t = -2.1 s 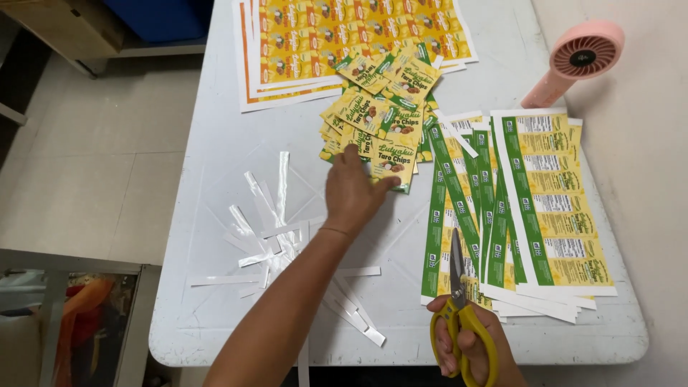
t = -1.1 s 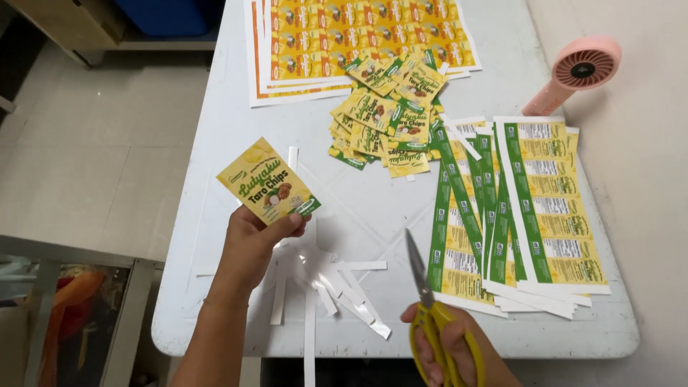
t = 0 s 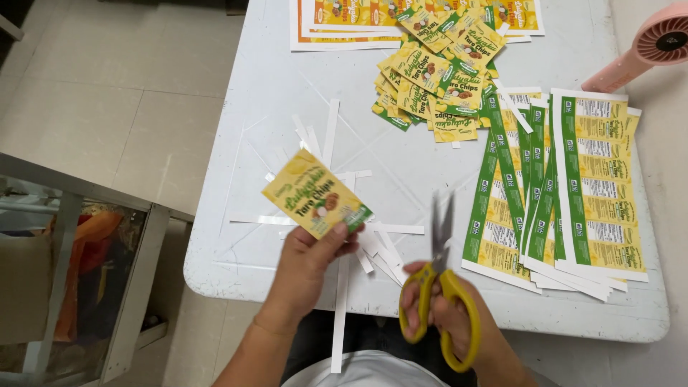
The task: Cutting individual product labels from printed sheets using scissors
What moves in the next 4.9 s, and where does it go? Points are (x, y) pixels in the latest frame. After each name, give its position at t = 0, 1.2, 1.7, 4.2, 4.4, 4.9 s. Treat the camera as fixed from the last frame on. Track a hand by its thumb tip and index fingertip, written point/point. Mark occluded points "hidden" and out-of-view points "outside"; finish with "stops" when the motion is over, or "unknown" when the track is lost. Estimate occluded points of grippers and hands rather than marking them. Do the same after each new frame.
yellow-handled scissors: (439, 264) (471, 212) (516, 231) hidden hidden hidden
cut taro chips label: (317, 198) (390, 231) (408, 79) (383, 80) stops
pile of cut taro chips labels: (439, 73) (439, 73) (439, 73) (378, 56) (379, 57) (384, 56)
left hand: (345, 227)/(352, 215) (389, 248)/(395, 236) (407, 98)/(404, 112) (454, 46)/(448, 40) (457, 51)/(454, 45) (462, 64)/(463, 62)
right hand: (434, 299)/(404, 272) (429, 246)/(443, 217) (478, 257)/(486, 233) unknown

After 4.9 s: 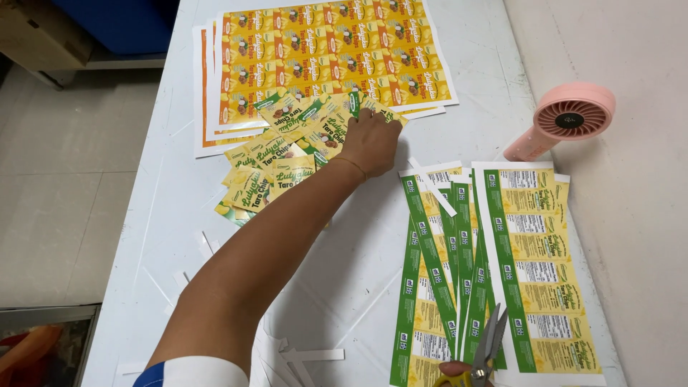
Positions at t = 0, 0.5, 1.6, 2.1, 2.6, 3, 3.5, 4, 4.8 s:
pile of cut taro chips labels: (301, 148) (304, 165) (304, 165) (304, 165) (301, 163) (302, 160) (303, 160) (300, 162) (284, 179)
single white paper strip: (432, 187) (432, 187) (370, 269) (318, 311) stops
bunch of white paper offcuts: (271, 353) (271, 353) (271, 353) (271, 353) (271, 353) (271, 353) (271, 353) (271, 353) (229, 356)
left hand: (386, 144)/(389, 140) (326, 205)/(317, 205) (385, 327)/(380, 274) (318, 309)/(303, 273) (298, 230)/(282, 216) (280, 228)/(271, 206) (290, 223)/(267, 199) (277, 227)/(269, 194) (195, 355)/(183, 304)

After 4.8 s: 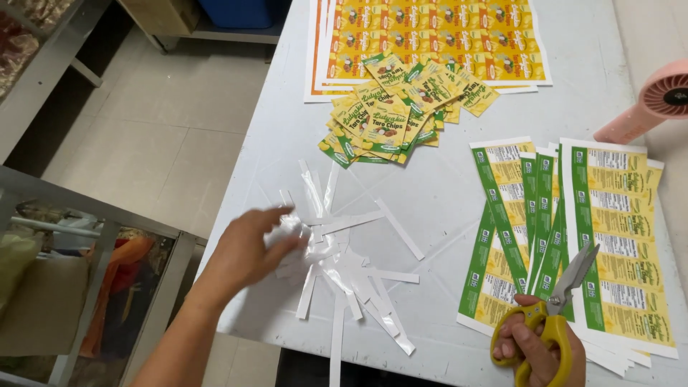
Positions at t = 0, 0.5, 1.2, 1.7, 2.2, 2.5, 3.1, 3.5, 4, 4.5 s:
yellow-handled scissors: (556, 303) (561, 306) (560, 302) (563, 307) (561, 305) (565, 308) (563, 306) (563, 305) (464, 287) (356, 252)
single white paper strip: (400, 228) (400, 228) (407, 238) (385, 246) (385, 246) (385, 246) (394, 245) hidden hidden hidden
bunch of white paper offcuts: (328, 247) (332, 259) (332, 259) (331, 263) (325, 257) (324, 256) (325, 256) (313, 260) (307, 261) (300, 264)
left hand: (303, 240)/(292, 205) (353, 166)/(325, 117) (401, 232)/(398, 196) (350, 299)/(348, 269) outside/(372, 380) (326, 318)/(344, 310) (390, 234)/(372, 241) (334, 243)/(320, 243) (239, 248)/(226, 238) (248, 243)/(240, 224)
right hand: (517, 322)/(515, 305) (522, 322)/(522, 304) (523, 323)/(520, 304) (528, 323)/(523, 303) (526, 323)/(523, 304) (528, 325)/(525, 302) (526, 323)/(524, 305) (527, 323)/(524, 302) (451, 322)/(455, 287) (352, 278)/(370, 263)

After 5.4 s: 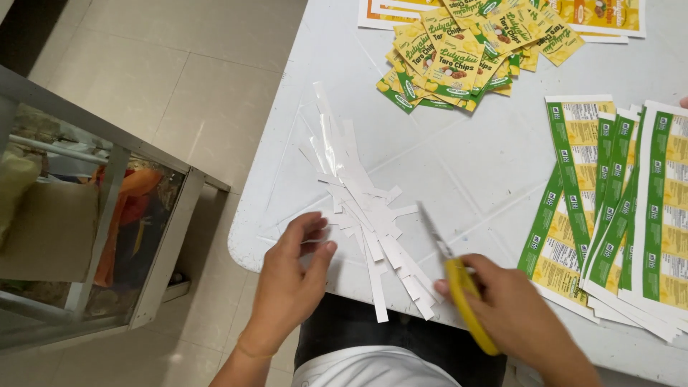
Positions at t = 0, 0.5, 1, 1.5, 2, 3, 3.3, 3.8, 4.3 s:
yellow-handled scissors: (448, 256) (458, 284) (429, 230) (472, 266) (435, 274) (415, 214) (414, 214) (493, 280) (503, 307)
bunch of white paper offcuts: (363, 213) (366, 211) (365, 205) (371, 213) (371, 214) (375, 211) (372, 210) (364, 208) (339, 199)
left hand: (332, 247)/(326, 220) (352, 250)/(334, 227) (340, 225)/(328, 201) (362, 262)/(349, 231) (352, 243)/(350, 218) (361, 199)/(339, 168) (380, 222)/(366, 185) (407, 288)/(403, 259) (374, 351)/(382, 273)
right hand: (434, 288)/(445, 280) (446, 309)/(457, 299) (419, 253)/(432, 239) (463, 290)/(468, 282) (424, 304)/(430, 296) (404, 234)/(418, 227) (403, 235)/(419, 226) (497, 313)/(490, 282) (497, 344)/(496, 314)

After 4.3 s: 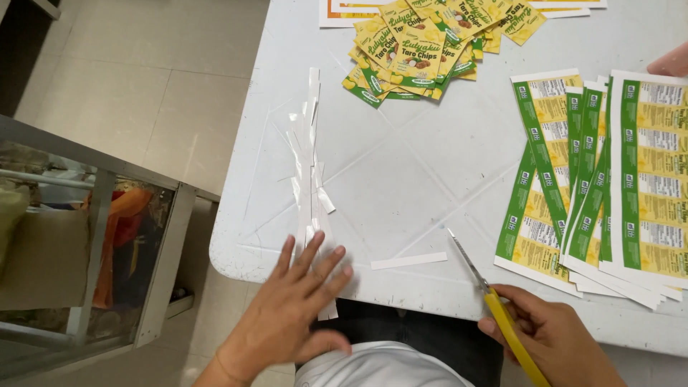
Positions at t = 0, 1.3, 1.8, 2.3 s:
yellow-handled scissors: (487, 290) (439, 270) hidden hidden
pile of cut taro chips labels: (430, 42) (430, 42) (440, 11) (455, 27)
bunch of white paper offcuts: (312, 199) (302, 128) stops
left hand: (357, 346)/(356, 268) (357, 163)/(343, 132) (391, 48)/(357, 39) (412, 43)/(361, 35)
right hand: (483, 328)/(482, 298) (426, 305)/(438, 275) unknown

